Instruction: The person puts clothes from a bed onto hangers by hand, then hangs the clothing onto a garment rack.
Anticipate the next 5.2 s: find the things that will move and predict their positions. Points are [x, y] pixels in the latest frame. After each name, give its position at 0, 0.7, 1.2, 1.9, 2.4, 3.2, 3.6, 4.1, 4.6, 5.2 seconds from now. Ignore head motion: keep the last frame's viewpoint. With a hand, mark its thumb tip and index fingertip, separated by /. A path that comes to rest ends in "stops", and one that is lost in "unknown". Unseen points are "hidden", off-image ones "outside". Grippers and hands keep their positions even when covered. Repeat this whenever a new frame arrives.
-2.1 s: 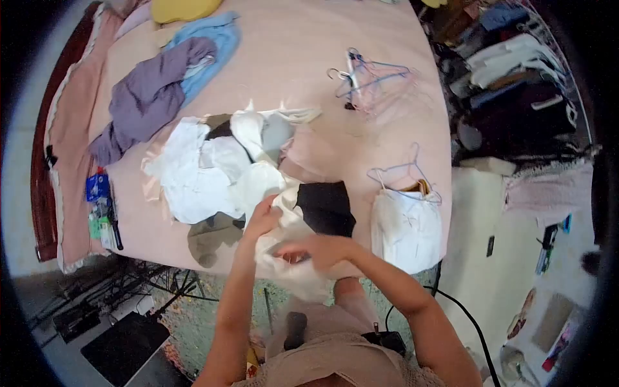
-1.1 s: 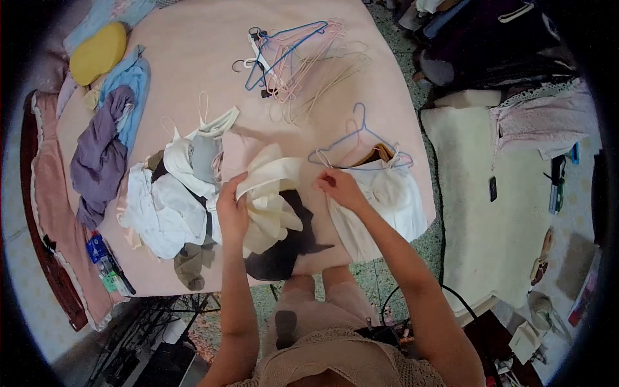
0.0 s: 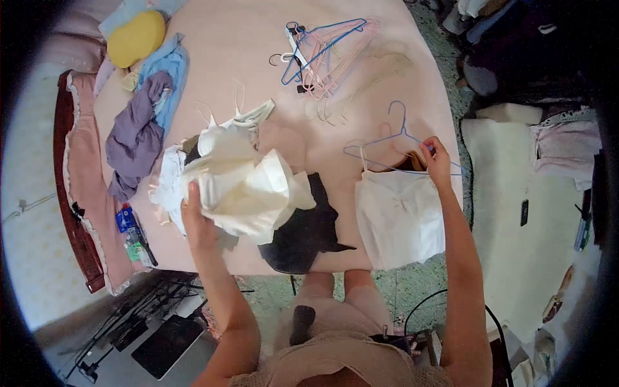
cream collared shirt: [247, 193] [233, 247] [240, 375] outside outside outside outside outside outside outside
light blue hanger: [401, 147] [401, 169] [450, 289] outside outside outside outside hidden hidden hidden
white camisole: [400, 215] [401, 229] [408, 300] outside outside outside outside hidden hidden hidden
left hand: [191, 185]/[199, 175] [157, 247]/[169, 234] [225, 314]/[227, 287] outside outside unknown
right hand: [422, 145]/[426, 146] [425, 171]/[429, 168] [476, 306]/[483, 299] outside outside outside unknown

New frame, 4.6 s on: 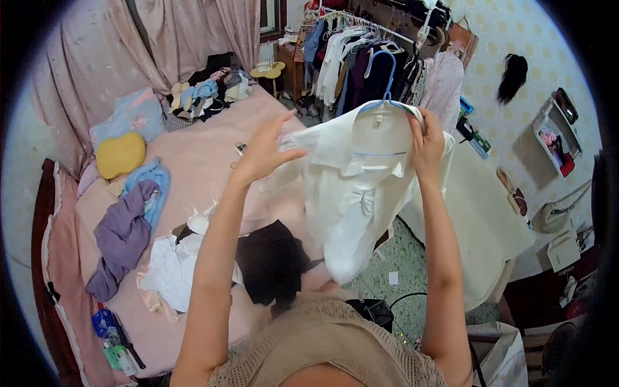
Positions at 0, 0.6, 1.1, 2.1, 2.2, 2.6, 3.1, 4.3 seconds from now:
cream collared shirt: [363, 184] [386, 188] [414, 198] [328, 210] [332, 215] [317, 211] stops
light blue hanger: [386, 104] [440, 123] [438, 126] [313, 180] stops
white polo shirt: [169, 271] [169, 271] [169, 271] [169, 271] [169, 271] [169, 271] [170, 274] [212, 248]
left hand: [304, 140]/[297, 122] [356, 207]/[355, 196] [397, 252]/[402, 247] [292, 227]/[292, 229] [281, 229]/[280, 229] [217, 257]/[209, 257] [207, 283]/[200, 279] [217, 247]/[210, 251]
right hand: [412, 118]/[416, 113] [452, 140]/[453, 137] [453, 136]/[454, 134] [321, 184]/[320, 175] [325, 200]/[321, 193] [311, 209]/[308, 204] [235, 249]/[231, 246] [244, 241]/[242, 240]

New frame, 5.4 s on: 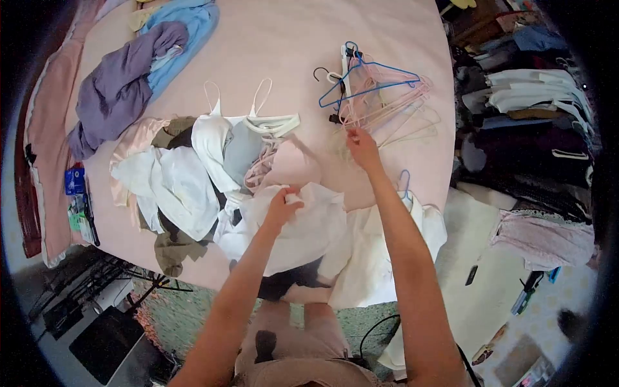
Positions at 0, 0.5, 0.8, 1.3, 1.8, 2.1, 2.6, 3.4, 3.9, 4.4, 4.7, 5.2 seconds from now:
white polo shirt: [295, 227] [277, 217] [275, 221] [274, 242] [289, 308] [271, 346] outside outside outside outside outside outside
dark blue hanger: [366, 82] [365, 79] [375, 65] [386, 156] [419, 265] [407, 326] [422, 357] outside outside outside outside [480, 374]
left hand: [303, 203]/[300, 192] [304, 223]/[288, 214] [286, 218]/[282, 211] [288, 207]/[292, 215] [298, 274]/[302, 263] [279, 324]/[295, 308] outside outside outside outside outside [113, 359]/[120, 340]
right hand: [348, 138]/[348, 131] [312, 106]/[322, 105] [339, 90]/[337, 95] [333, 207]/[331, 206] [321, 276]/[314, 270] [291, 340]/[286, 331] [265, 357]/[273, 348] [309, 347]/[331, 327] outside outside outside unknown

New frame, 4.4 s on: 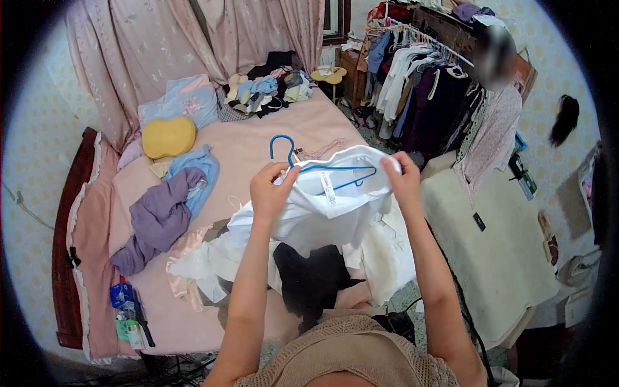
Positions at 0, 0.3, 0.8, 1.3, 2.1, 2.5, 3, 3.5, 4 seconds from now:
white polo shirt: [324, 198] [318, 203] [334, 183] [332, 194] [367, 202] [375, 185] [423, 229] [427, 233] [384, 236]
dark blue hanger: [324, 174] [318, 170] [363, 141] [333, 156] [369, 165] [345, 128] [432, 199] [423, 198] [375, 205]
left hand: [295, 168]/[290, 170] [302, 170]/[297, 170] [249, 171]/[252, 170] [304, 158]/[300, 151] [325, 185]/[324, 185] [304, 158]/[306, 157] [391, 230]/[392, 232] [406, 234]/[409, 239] [353, 224]/[351, 223]
right hand: [388, 160]/[389, 162] [355, 168]/[356, 158] [390, 142]/[393, 136] [369, 152]/[374, 145] [409, 165]/[411, 163] [439, 185]/[443, 183] [452, 206]/[459, 206] [440, 193]/[443, 190] [386, 200]/[386, 197]

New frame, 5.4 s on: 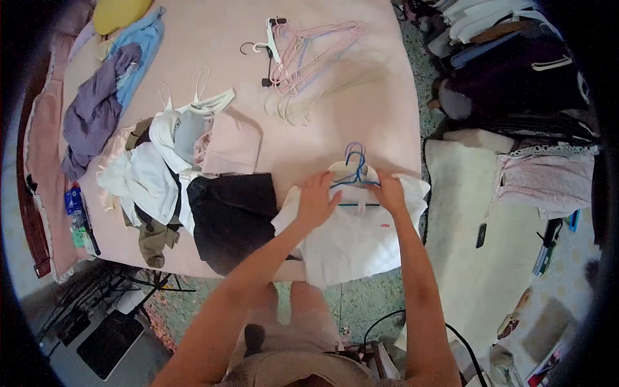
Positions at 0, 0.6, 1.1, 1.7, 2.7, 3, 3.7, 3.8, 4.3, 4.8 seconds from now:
cream collared shirt: [340, 170] [342, 287] outside [535, 363] hidden hidden hidden hidden hidden hidden
light blue hanger: [353, 155] [390, 298] hidden hidden hidden hidden hidden hidden hidden hidden
white polo shirt: [350, 230] [342, 295] outside [499, 368] [567, 232] [582, 185] hidden hidden hidden hidden
dark blue hanger: [358, 179] [382, 284] outside [530, 355] hidden hidden hidden hidden hidden hidden
brown top with mustard trim: hidden hidden [433, 384] [543, 354] hidden hidden hidden hidden hidden hidden
left hand: [336, 193]/[331, 175] [405, 331]/[408, 317] outside unknown
right hand: [370, 185]/[374, 174] [383, 309]/[397, 301] outside/[447, 382] [520, 363]/[527, 357] unknown

